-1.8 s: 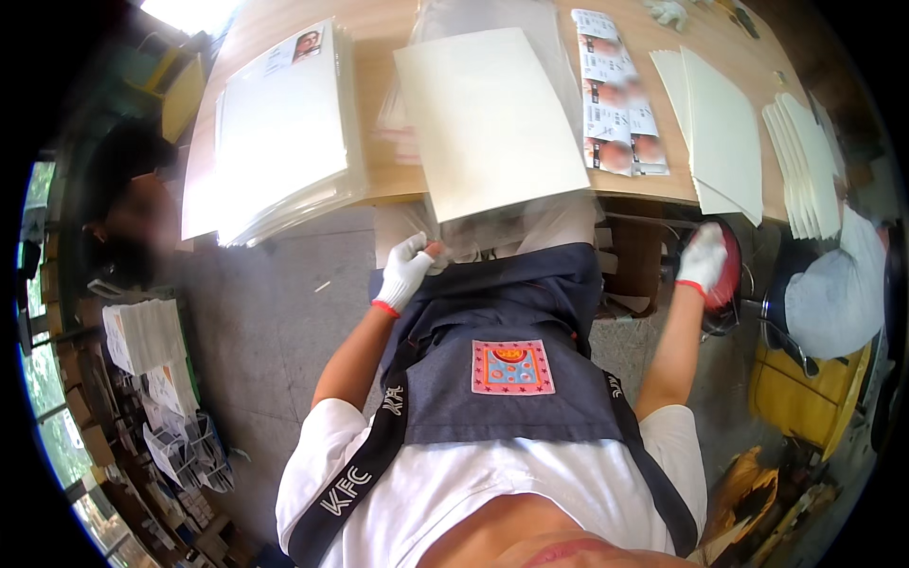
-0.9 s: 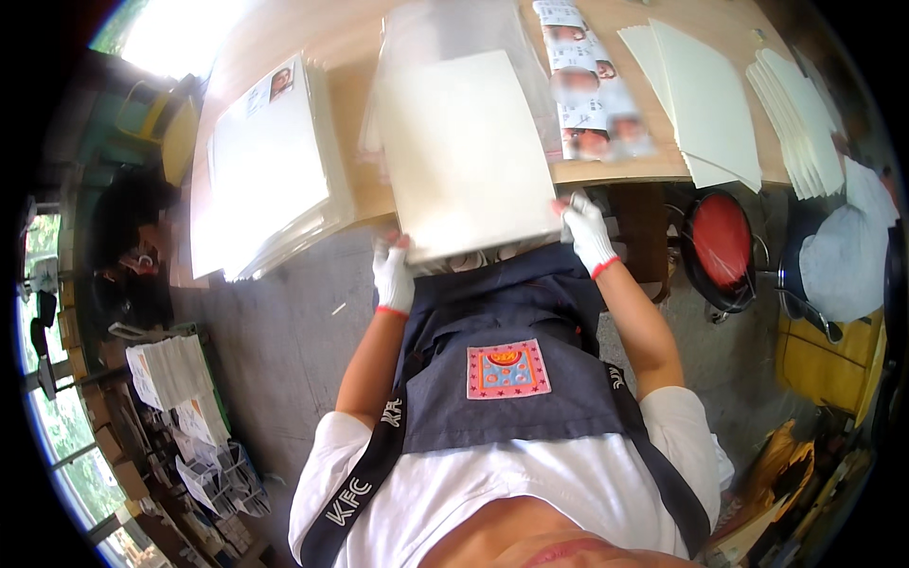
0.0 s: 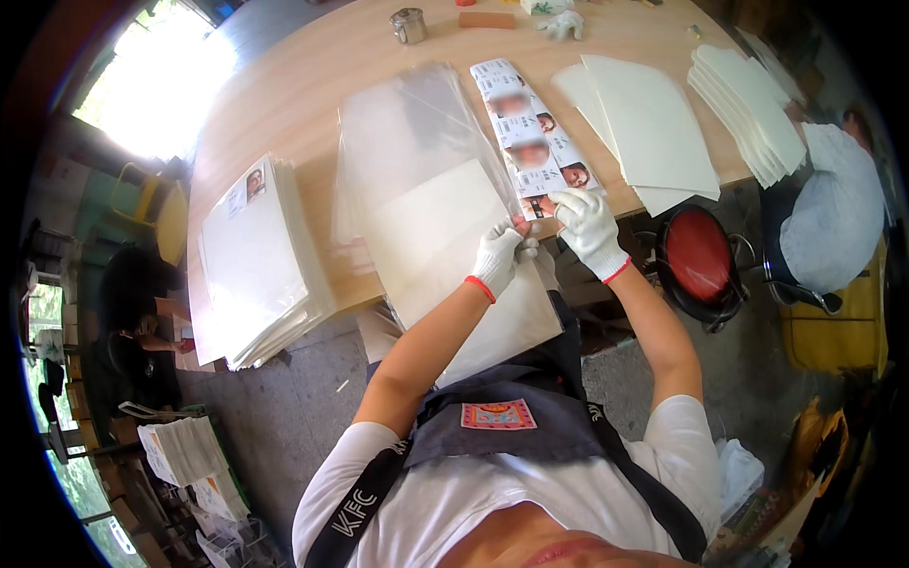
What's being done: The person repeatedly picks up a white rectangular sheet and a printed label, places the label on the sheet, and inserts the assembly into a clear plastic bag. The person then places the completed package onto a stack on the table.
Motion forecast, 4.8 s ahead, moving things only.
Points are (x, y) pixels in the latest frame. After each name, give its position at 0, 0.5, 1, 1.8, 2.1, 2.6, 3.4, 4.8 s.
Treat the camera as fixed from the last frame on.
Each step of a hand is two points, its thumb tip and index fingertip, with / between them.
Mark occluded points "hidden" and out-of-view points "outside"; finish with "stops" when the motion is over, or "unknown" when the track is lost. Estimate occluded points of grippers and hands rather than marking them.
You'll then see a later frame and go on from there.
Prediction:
white rectangular sheet: (462, 270) (462, 270) (462, 270) (462, 270) (462, 270) (462, 270) (400, 249) (250, 265)
clear plastic bag: (462, 270) (462, 270) (462, 270) (462, 270) (462, 270) (462, 270) (400, 249) (250, 265)
printed portrait label: (538, 195) (540, 195) (540, 178) (498, 77) (428, 201) (433, 203) (374, 173) (230, 209)
printed portrait label: (523, 142) (523, 141) (523, 130) (550, 133) stops
printed portrait label: (506, 95) (506, 93) (507, 85) (531, 88) (541, 90) stops
white label backing strip: (524, 149) (525, 150) (526, 142) (552, 147) stops
left hand: (523, 223)/(523, 220) (524, 221)/(526, 220) (537, 206)/(540, 208) (528, 244)/(530, 244) (468, 276)/(473, 263) (434, 228)/(415, 202) (338, 331)/(326, 310) (444, 269)/(435, 241)
right hand: (563, 224)/(555, 209) (564, 223)/(559, 211) (551, 201)/(556, 198) (537, 72)/(538, 69) (473, 202)/(454, 190) (486, 218)/(475, 210) (497, 301)/(490, 298) (659, 169)/(643, 172)

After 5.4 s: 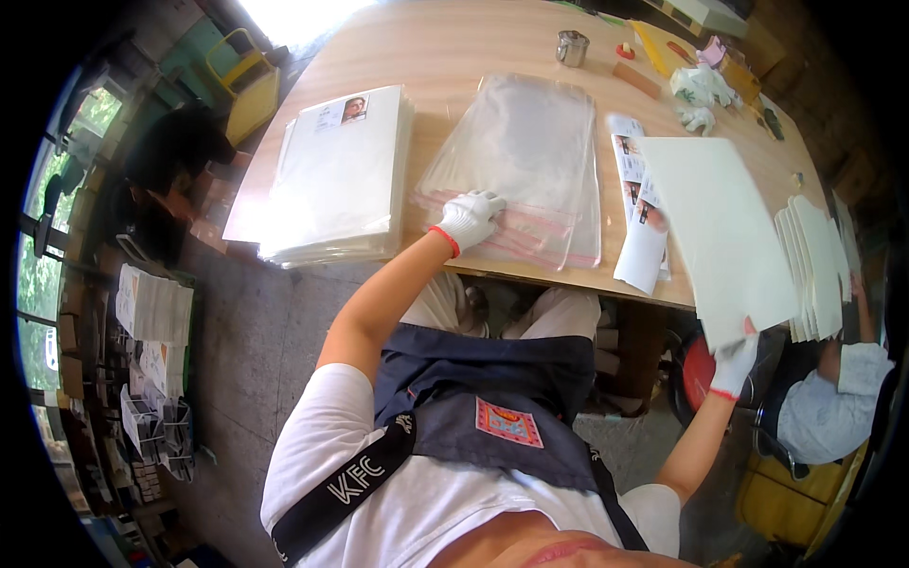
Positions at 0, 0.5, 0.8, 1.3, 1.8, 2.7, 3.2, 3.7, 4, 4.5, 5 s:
white rectangular sheet: (719, 234) (603, 305) (598, 287) (581, 282) (541, 243) (531, 203) (526, 209) (521, 225) (518, 269) stops
clear plastic bag: (517, 159) (521, 155) (516, 152) (521, 147) (537, 231) (528, 215) (526, 220) (521, 227) (518, 269) stops
printed portrait label: (649, 207) (649, 207) (649, 207) (649, 207) (649, 207) (649, 207) (649, 207) (649, 207) (649, 207) (658, 218) (641, 244)
printed portrait label: (662, 166) (662, 166) (662, 166) (662, 166) (662, 166) (662, 166) (662, 166) (662, 166) (662, 166) (664, 181) (649, 201)
white label backing strip: (648, 223) (648, 223) (648, 223) (648, 223) (648, 223) (648, 223) (648, 223) (648, 223) (648, 223) (653, 231) (636, 253)
left hand: (485, 221)/(497, 209) (478, 225)/(493, 213) (480, 215)/(499, 205) (532, 214)/(523, 202) (530, 309)/(536, 301) (467, 301)/(474, 304) (457, 301)/(467, 289) (446, 286)/(440, 291) (428, 322)/(430, 324) (588, 267)/(592, 268) (616, 274)/(614, 268)
right hand: (747, 318)/(740, 303) (673, 370)/(663, 352) (653, 363)/(644, 345) (624, 365)/(624, 345) (558, 317)/(548, 312) (504, 309)/(504, 305) (627, 360)/(636, 349) (579, 291)/(587, 298) (589, 328)/(589, 339) (633, 306)/(634, 284) (625, 272)/(633, 267)

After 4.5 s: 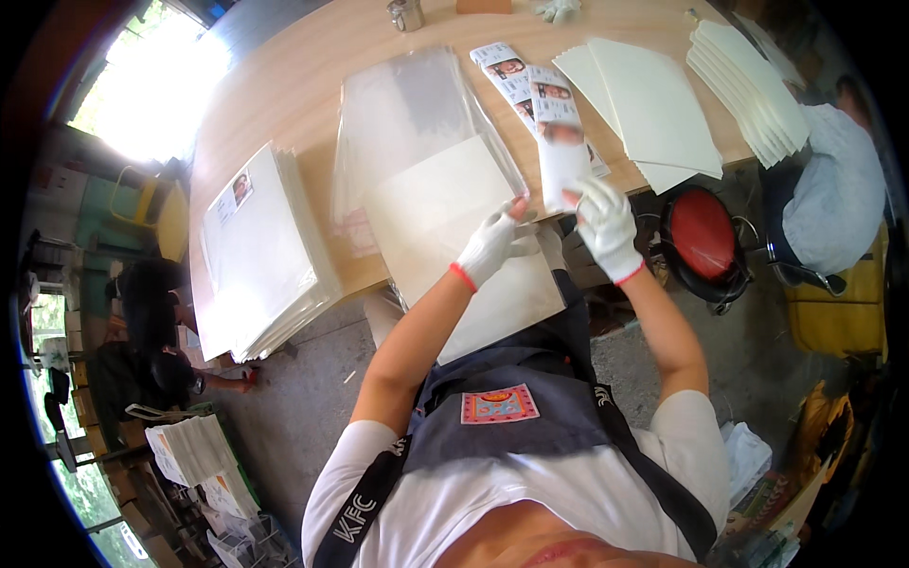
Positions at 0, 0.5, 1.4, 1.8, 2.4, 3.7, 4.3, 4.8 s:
white rectangular sheet: (462, 246) (462, 246) (462, 246) (462, 246) (462, 246) (260, 246) stops
clear plastic bag: (462, 246) (462, 246) (462, 246) (462, 246) (462, 246) (260, 246) stops
printed portrait label: (560, 124) (557, 158) (546, 25) (434, 188) (438, 188) (235, 195) stops
clear plastic bag: hidden hidden hidden hidden hidden (403, 144) (403, 144) (421, 135)
printed portrait label: (550, 85) (546, 112) (558, 100) stops
white label backing strip: (561, 138) (557, 168) (564, 163) (575, 155) stops
left hand: (517, 208)/(524, 204) (548, 198)/(545, 193) (537, 189)/(534, 173) (457, 259)/(461, 244) (426, 216)/(396, 192) (252, 316)/(237, 305) (366, 277)/(362, 250) (450, 208)/(443, 186)
right hand: (582, 219)/(569, 198) (554, 192)/(559, 183) (561, 50)/(565, 49) (471, 179)/(457, 169) (507, 213)/(516, 206) (337, 235)/(350, 247) (654, 164)/(640, 165) (701, 144)/(694, 143)

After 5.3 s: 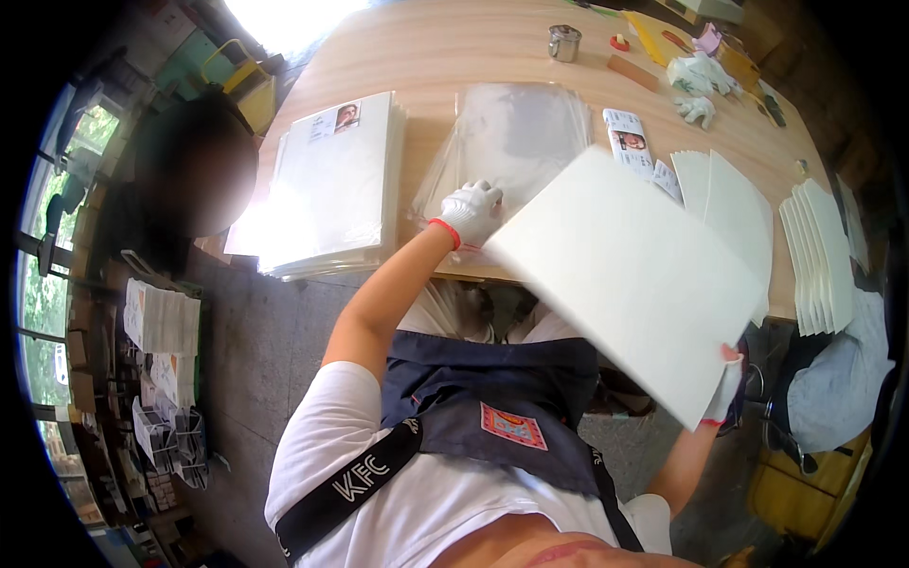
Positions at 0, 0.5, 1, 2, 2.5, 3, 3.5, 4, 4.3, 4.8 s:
white rectangular sheet: (632, 277) (598, 297) (597, 282) (526, 206) (519, 208) (523, 217) (510, 224) (506, 268) stops
clear plastic bag: (508, 153) (513, 161) (518, 159) (528, 219) (521, 219) (524, 227) (509, 226) (506, 268) stops
printed portrait label: (665, 177) (665, 177) (665, 177) (665, 177) (665, 177) (665, 177) (665, 177) (665, 177) (665, 191) (638, 254)
white label backing strip: (666, 182) (666, 182) (666, 182) (666, 182) (666, 182) (666, 182) (666, 182) (666, 182) (651, 252) (639, 334)
left hand: (492, 214)/(495, 201) (474, 205)/(479, 198) (481, 211)/(492, 193) (506, 316)/(511, 318) (471, 311)/(477, 314) (453, 315)/(459, 301) (447, 309)/(440, 308) (422, 324)/(421, 332) (457, 287)/(463, 286) (610, 287)/(612, 286)
right hand: (725, 344)/(710, 321) (664, 371)/(653, 350) (641, 365)/(639, 340) (536, 307)/(524, 300) (485, 324)/(490, 318) (661, 398)/(664, 400) (572, 304)/(577, 299) (581, 323)/(575, 326) (661, 300)/(643, 299) (626, 396)/(622, 384)

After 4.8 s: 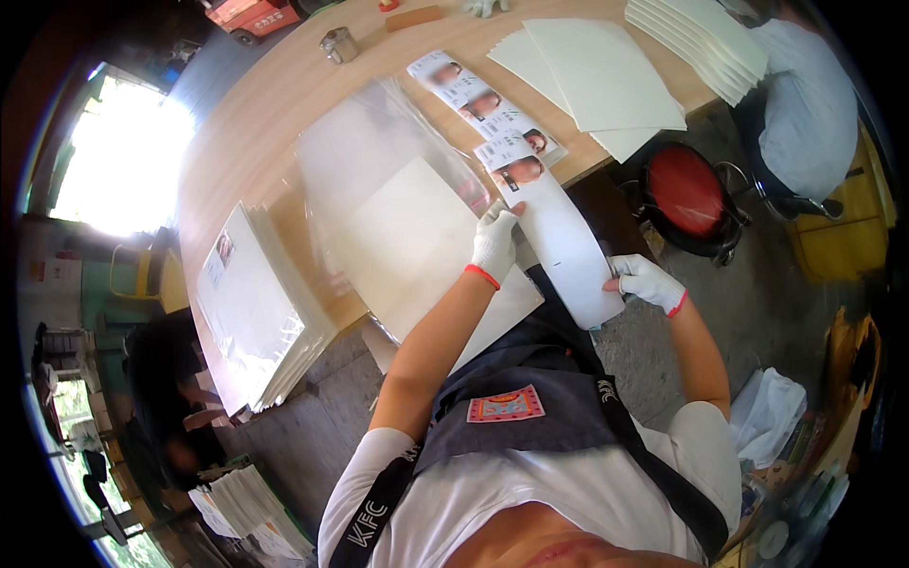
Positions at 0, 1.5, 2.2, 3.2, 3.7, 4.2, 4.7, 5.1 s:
white rectangular sheet: (433, 260) (433, 260) (433, 260) (433, 260) (433, 260) (433, 260) (443, 269) (307, 275)
clear plastic bag: (433, 260) (433, 260) (433, 260) (433, 260) (433, 260) (433, 260) (443, 269) (307, 275)
printed portrait label: (513, 162) hidden (581, 235) (528, 128) (409, 197) (412, 200) (408, 203) (318, 215)
white label backing strip: (555, 231) (532, 268) (568, 291) (538, 285) hidden hidden hidden hidden
left hand: (519, 206)/(522, 204) (599, 243)/(596, 229) (585, 236)/(583, 229) (544, 256)/(539, 232) (426, 243)/(421, 226) (412, 224)/(391, 204) (437, 352)/(402, 336) (290, 370)/(253, 351)
right hand: (608, 286)/(597, 277) (597, 223)/(595, 223) (598, 223)/(593, 217) (584, 133)/(588, 127) (445, 189)/(439, 184) (471, 201)/(461, 191) (537, 276)/(539, 272) (419, 260)/(419, 253)

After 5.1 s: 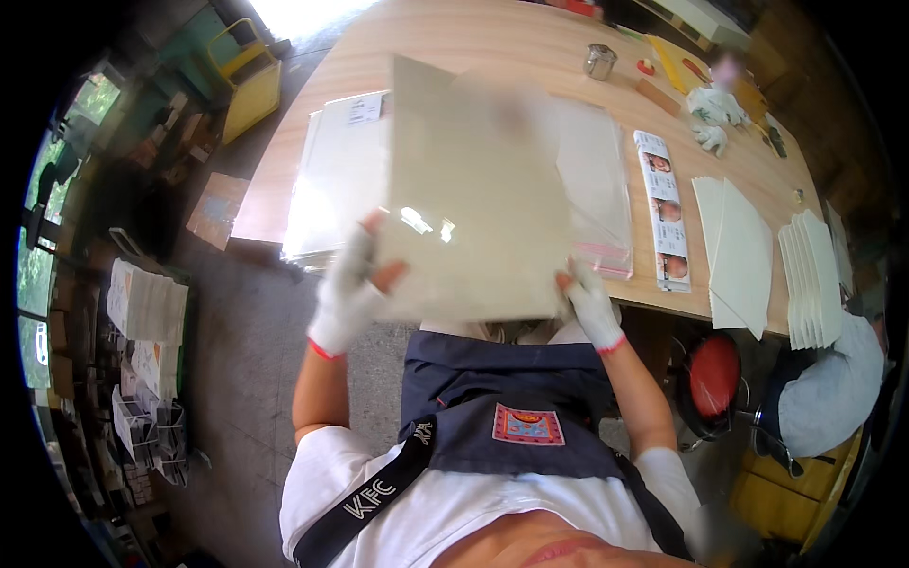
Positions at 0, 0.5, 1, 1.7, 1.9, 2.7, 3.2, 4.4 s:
white rectangular sheet: (476, 202) (376, 165) stops
clear plastic bag: (476, 202) (376, 165) stops
printed portrait label: (496, 164) (403, 99) stops
white rectangular sheet: (743, 256) (743, 256) (739, 249) (757, 244) (680, 282) (626, 296) (616, 292) (562, 206)
clear plastic bag: hidden (555, 181) (555, 181) (548, 182) (552, 175) (561, 168) (558, 174) (561, 217)
left hand: (394, 263)/(371, 213) (323, 218)/(307, 198) (345, 204)/(337, 171) (515, 229)/(522, 215) (517, 224)/(529, 210) (509, 208)/(534, 196) (557, 223)/(556, 207) (546, 313)/(550, 310)
right hand: (557, 273)/(555, 267) (492, 212)/(489, 230) (715, 295)/(705, 289) (763, 305)/(761, 298) (744, 348)/(731, 330) (673, 371)/(666, 351) (663, 366)/(658, 342) (579, 289)/(569, 280)

